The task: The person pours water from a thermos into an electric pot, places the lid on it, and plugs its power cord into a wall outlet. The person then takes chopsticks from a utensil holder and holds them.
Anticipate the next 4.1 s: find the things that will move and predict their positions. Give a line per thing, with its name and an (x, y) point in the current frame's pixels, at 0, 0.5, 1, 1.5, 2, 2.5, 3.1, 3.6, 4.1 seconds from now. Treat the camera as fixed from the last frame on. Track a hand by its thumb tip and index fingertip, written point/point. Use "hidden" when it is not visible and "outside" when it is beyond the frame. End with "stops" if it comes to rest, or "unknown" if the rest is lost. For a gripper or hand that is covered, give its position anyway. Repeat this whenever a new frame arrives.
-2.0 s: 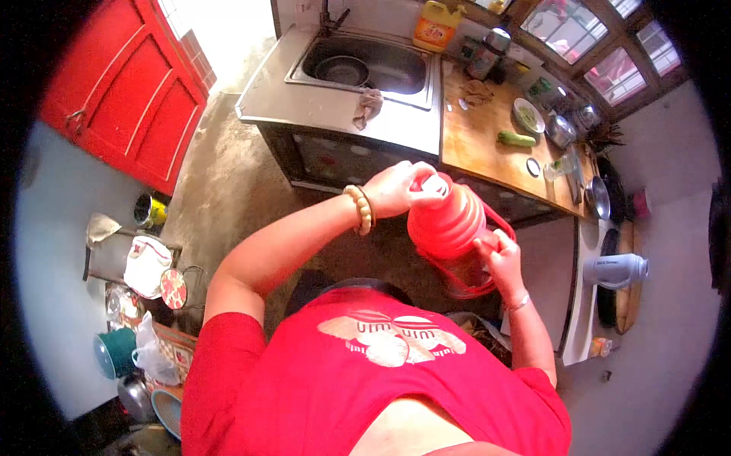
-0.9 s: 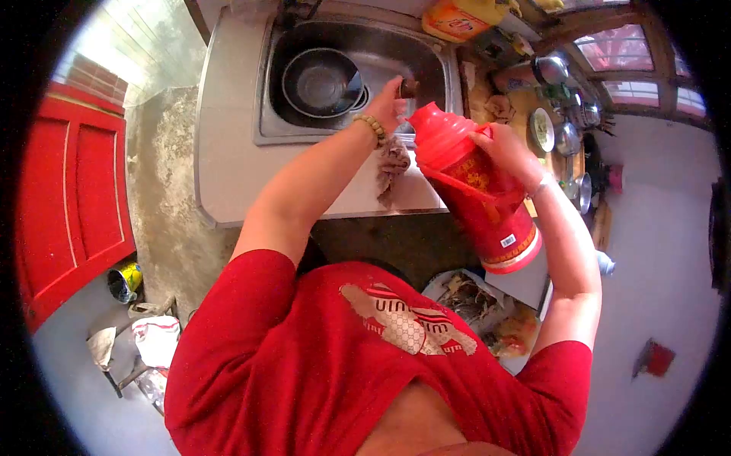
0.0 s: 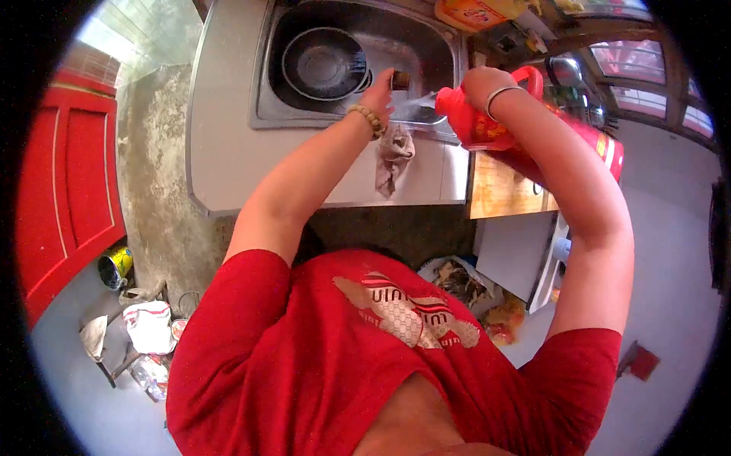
red thermos flask: (531, 131) (545, 103) (512, 150) (517, 158) (537, 143) (530, 134) (500, 244) (495, 323) (492, 360)
metal-capped cork stopper: (400, 81) (370, 81) (299, 49) (359, 38) (369, 45) (363, 21) (424, 69) (517, 316) (513, 345)
round metal basin: (324, 64) (324, 64) (328, 64) (354, 63) (336, 59) (334, 54) (336, 76) (326, 49) (326, 49)
left hand: (390, 68)/(395, 79) (356, 72)/(365, 79) (286, 42)/(294, 58) (356, 31)/(346, 43) (373, 39)/(356, 42) (357, 12)/(353, 20) (421, 64)/(425, 61) (507, 323)/(527, 309) (508, 349)/(518, 341)
right hand: (469, 91)/(474, 90) (462, 77)/(463, 73) (494, 91)/(509, 90) (505, 104)/(517, 103) (493, 93)/(492, 93) (513, 91)/(525, 87) (521, 274)/(528, 278) (498, 342)/(503, 345) (491, 369)/(493, 371)

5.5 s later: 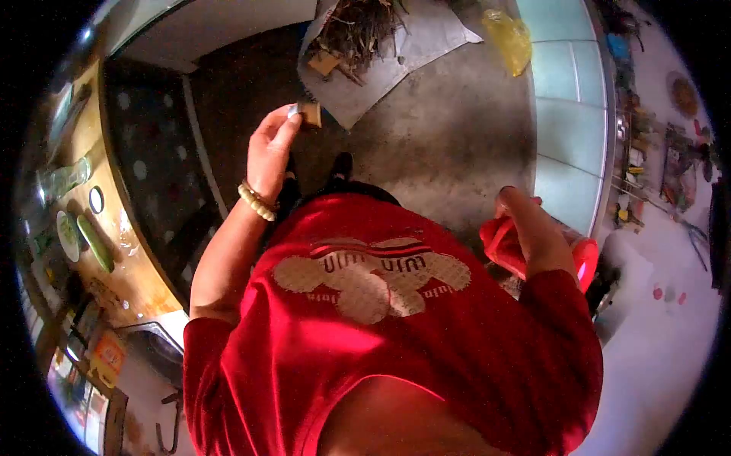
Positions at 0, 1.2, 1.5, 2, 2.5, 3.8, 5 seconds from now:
red thermos flask: (537, 251) (319, 100) outside hidden hidden hidden hidden
metal-capped cork stopper: (306, 114) (253, 82) outside hidden hidden hidden hidden
left hand: (299, 117)/(301, 110) (225, 105)/(209, 76) (131, 126)/(128, 110) (141, 198)/(155, 198) (140, 172)/(154, 171) (229, 148)/(231, 148) (554, 41)/(549, 40)
right hand: (503, 217)/(507, 217) (326, 93)/(347, 81) outside unknown

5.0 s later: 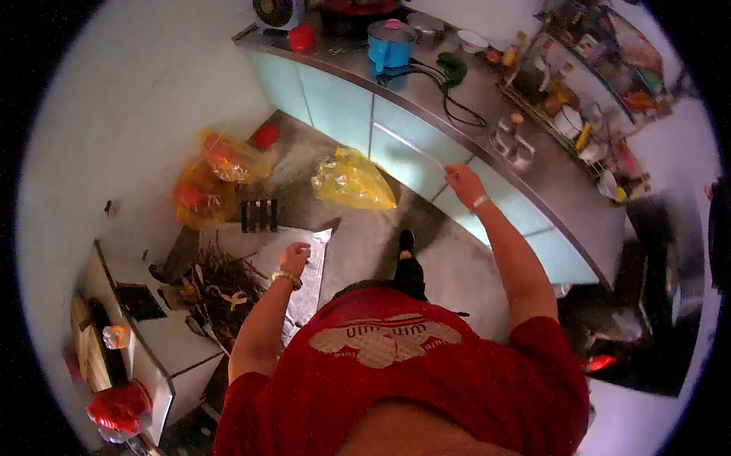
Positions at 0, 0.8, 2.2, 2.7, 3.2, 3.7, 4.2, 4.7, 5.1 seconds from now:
blue electric pot with glass lid: (391, 46) (391, 46) (382, 56) (370, 67) (325, 119) (295, 402) outside outside outside
black power cord with plug: (448, 97) (436, 71) (459, 77) (445, 90) (445, 96) (382, 296) (293, 415) outside outside
left hand: (307, 248)/(307, 248) (373, 69)/(358, 67) (383, 79)/(375, 87) (381, 99)/(372, 106) (346, 154)/(345, 164) (330, 399)/(335, 400) outside outside outside
right hand: (447, 177)/(447, 170) (415, 79)/(410, 74) (469, 49)/(461, 58) (444, 57)/(436, 62) (442, 27)/(433, 33) (402, 267)/(399, 262) (273, 347)/(278, 348) outside unknown

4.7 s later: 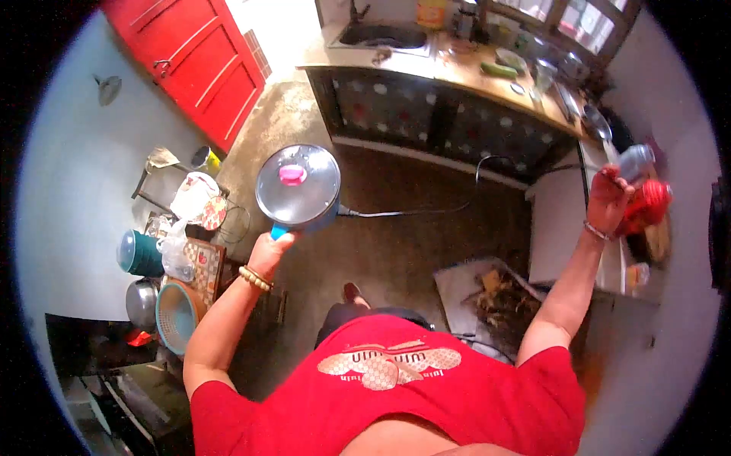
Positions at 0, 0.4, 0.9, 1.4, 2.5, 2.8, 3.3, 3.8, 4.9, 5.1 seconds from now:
blue electric pot with glass lid: (298, 189) (280, 97) (291, 39) (302, 32) (309, 35) stops
black power cord with plug: (476, 188) (396, 101) outside outside outside outside outside (293, 1) outside outside
left hand: (293, 235)/(297, 237) (274, 126)/(273, 133) (292, 52)/(291, 60) (309, 42)/(307, 51) (332, 30)/(338, 43) (333, 42)/(336, 49) outside (289, 9)/(289, 7) (303, 4)/(306, 4) (303, 5)/(306, 5)
right hand: (631, 185)/(623, 175) (444, 4)/(442, 11) outside outside outside outside outside outside outside outside

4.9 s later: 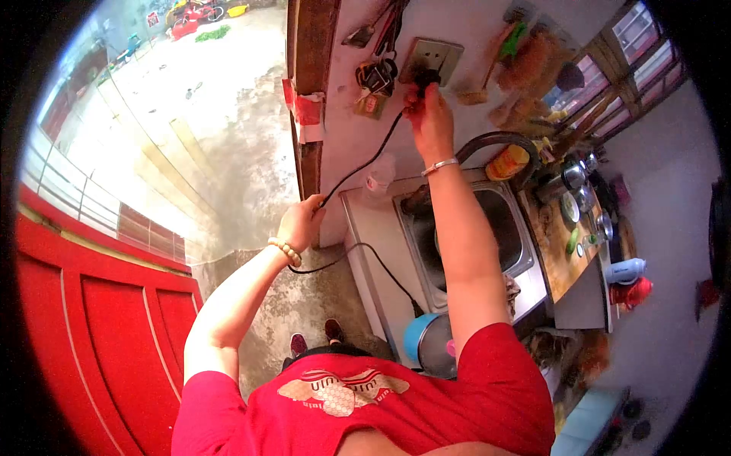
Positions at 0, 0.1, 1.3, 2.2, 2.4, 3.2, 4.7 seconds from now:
black power cord with plug: (331, 194) (331, 196) (322, 198) (358, 220) (356, 218) (352, 210) (352, 210)
left hand: (323, 210)/(323, 199) (321, 209)/(322, 202) (329, 202)/(325, 182) (410, 308)/(418, 302) (411, 309)/(417, 304) (442, 330)/(431, 318) (441, 317)/(431, 309)
right hand: (434, 84)/(415, 89) (434, 83)/(416, 91) (465, 136)/(457, 142) (476, 359)/(454, 353) (480, 357)/(459, 347) (458, 369)/(451, 360) (458, 357)/(472, 358)

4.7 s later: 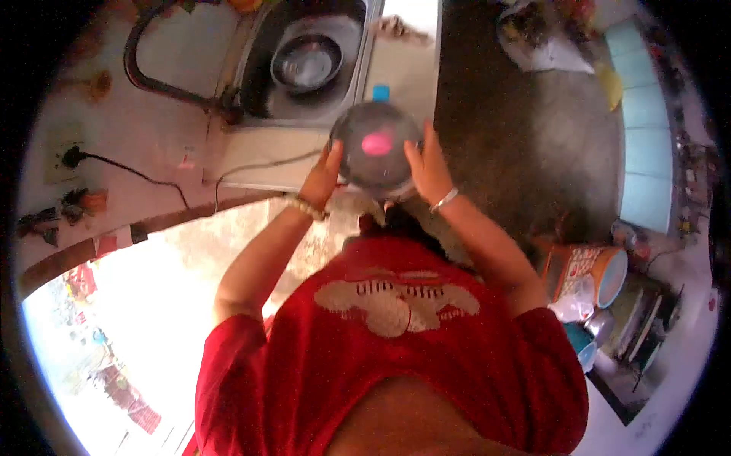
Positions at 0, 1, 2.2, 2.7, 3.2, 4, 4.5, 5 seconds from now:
right hand: (407, 145)/(428, 124) (429, 161)/(422, 115) unknown

